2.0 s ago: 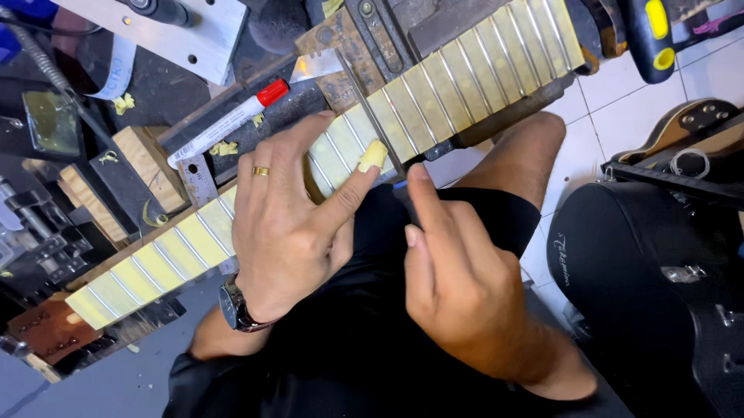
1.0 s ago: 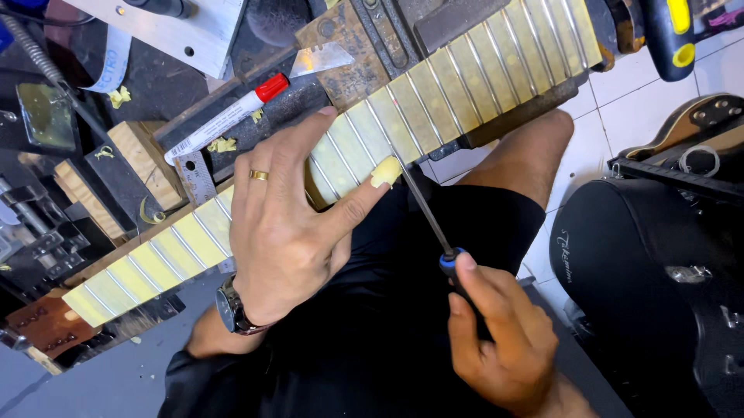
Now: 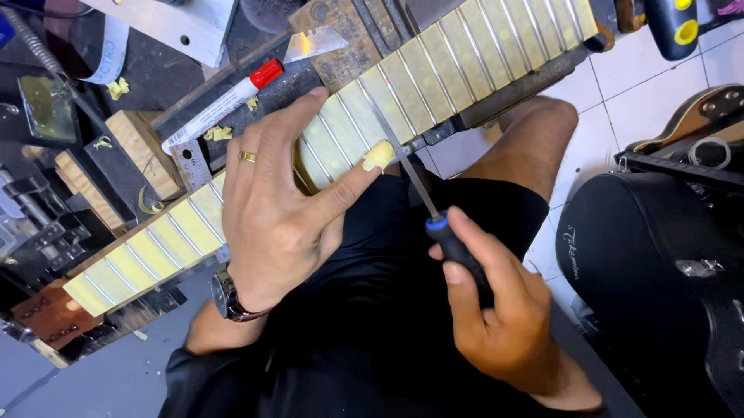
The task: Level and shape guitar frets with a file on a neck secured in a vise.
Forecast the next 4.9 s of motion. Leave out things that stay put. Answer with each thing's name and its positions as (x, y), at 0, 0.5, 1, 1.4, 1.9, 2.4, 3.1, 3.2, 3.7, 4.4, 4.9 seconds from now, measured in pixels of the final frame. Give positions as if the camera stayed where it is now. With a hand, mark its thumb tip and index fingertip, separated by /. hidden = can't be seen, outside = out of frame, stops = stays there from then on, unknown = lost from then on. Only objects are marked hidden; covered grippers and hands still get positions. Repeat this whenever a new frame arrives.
metal file with black and blue handle: (435, 216) (434, 215) (445, 230) (437, 221) (445, 234) (446, 238) (398, 158) (406, 170) (411, 168) (418, 177) (394, 154)
left hand: (347, 163)/(380, 148) (337, 167)/(374, 138) (340, 161)/(373, 133) (329, 162)/(369, 132) (328, 164)/(366, 133) (345, 162)/(378, 140) (330, 163)/(372, 139) (332, 162)/(373, 140) (347, 163)/(377, 154) (347, 160)/(374, 152) (335, 165)/(376, 145)
right hand: (456, 263)/(458, 214) (453, 259)/(450, 204) (463, 270)/(461, 219) (457, 260)/(453, 208) (462, 276)/(462, 224) (459, 277)/(461, 228) (413, 213)/(412, 157) (425, 221)/(425, 163) (433, 221)/(431, 165) (440, 230)/(439, 175) (414, 218)/(414, 167)

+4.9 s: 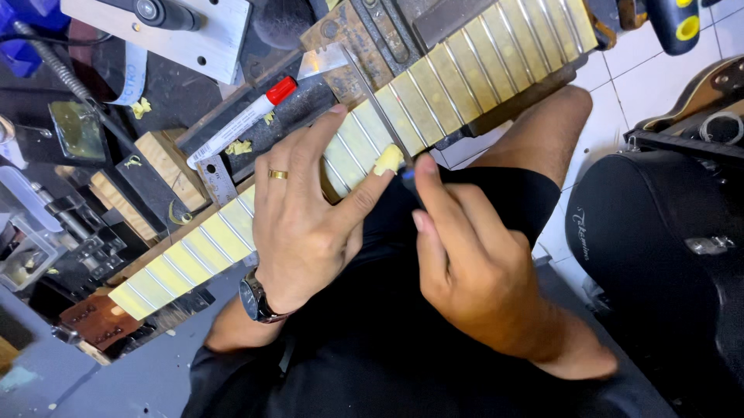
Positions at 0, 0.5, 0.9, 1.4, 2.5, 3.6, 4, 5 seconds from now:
metal file with black and blue handle: (408, 166) (445, 232) (455, 247) (442, 226) (458, 232) (464, 244) (463, 247) (409, 162)
left hand: (353, 176)/(391, 158) (356, 173)/(377, 164) (370, 166)/(382, 158) (384, 177)/(348, 126) (367, 168)/(376, 143) (359, 165)/(395, 157) (349, 167)/(391, 153) (366, 173)/(385, 157)
right hand: (429, 224)/(428, 177) (461, 274)/(464, 240) (462, 273)/(465, 251) (451, 258)/(461, 223) (466, 267)/(472, 241) (469, 263)/(459, 252) (464, 267)/(459, 249) (443, 210)/(419, 164)

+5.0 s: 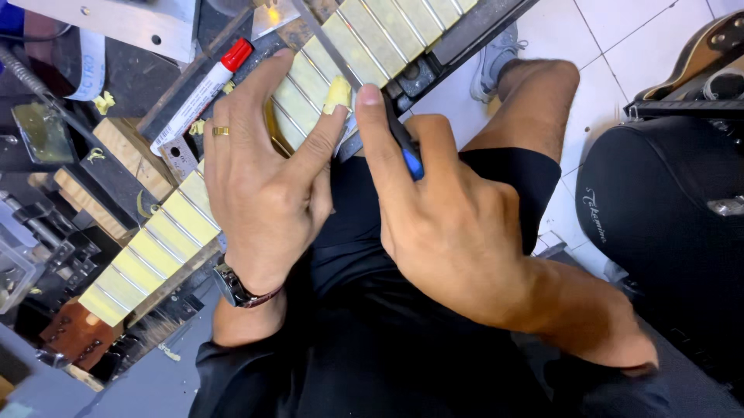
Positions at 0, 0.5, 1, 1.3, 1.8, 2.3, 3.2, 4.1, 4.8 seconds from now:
metal file with black and blue handle: (367, 98) (438, 186) (391, 120) (415, 155) (437, 154) (392, 112) (438, 179) (427, 147) (407, 138)
left hand: (325, 122)/(342, 98) (329, 121)/(343, 105) (315, 120)/(352, 95) (318, 130)/(352, 94) (332, 116)/(357, 88) (324, 115)/(352, 90) stops
right hand: (416, 154)/(378, 97) (459, 224)/(456, 191) (433, 165)/(403, 137) (428, 197)/(430, 160) (475, 198)/(462, 147) (432, 161)/(412, 108) (464, 227)/(459, 181) (457, 195)/(448, 140) (441, 193)/(430, 138)

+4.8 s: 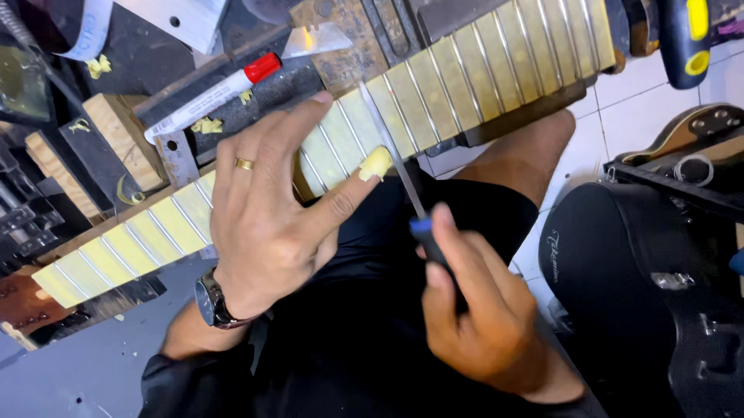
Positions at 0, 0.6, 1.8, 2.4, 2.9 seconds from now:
metal file with black and blue handle: (420, 215) (446, 235) (527, 241) (595, 212) (458, 164)
left hand: (360, 178)/(377, 159) (359, 174)/(354, 165) (356, 206)/(356, 194) (316, 249)/(326, 242) (452, 243)/(440, 236)
right hand: (439, 275)/(441, 222) (468, 288)/(469, 234) (513, 285)/(550, 247) (583, 231)/(618, 203) (458, 167)/(459, 144)

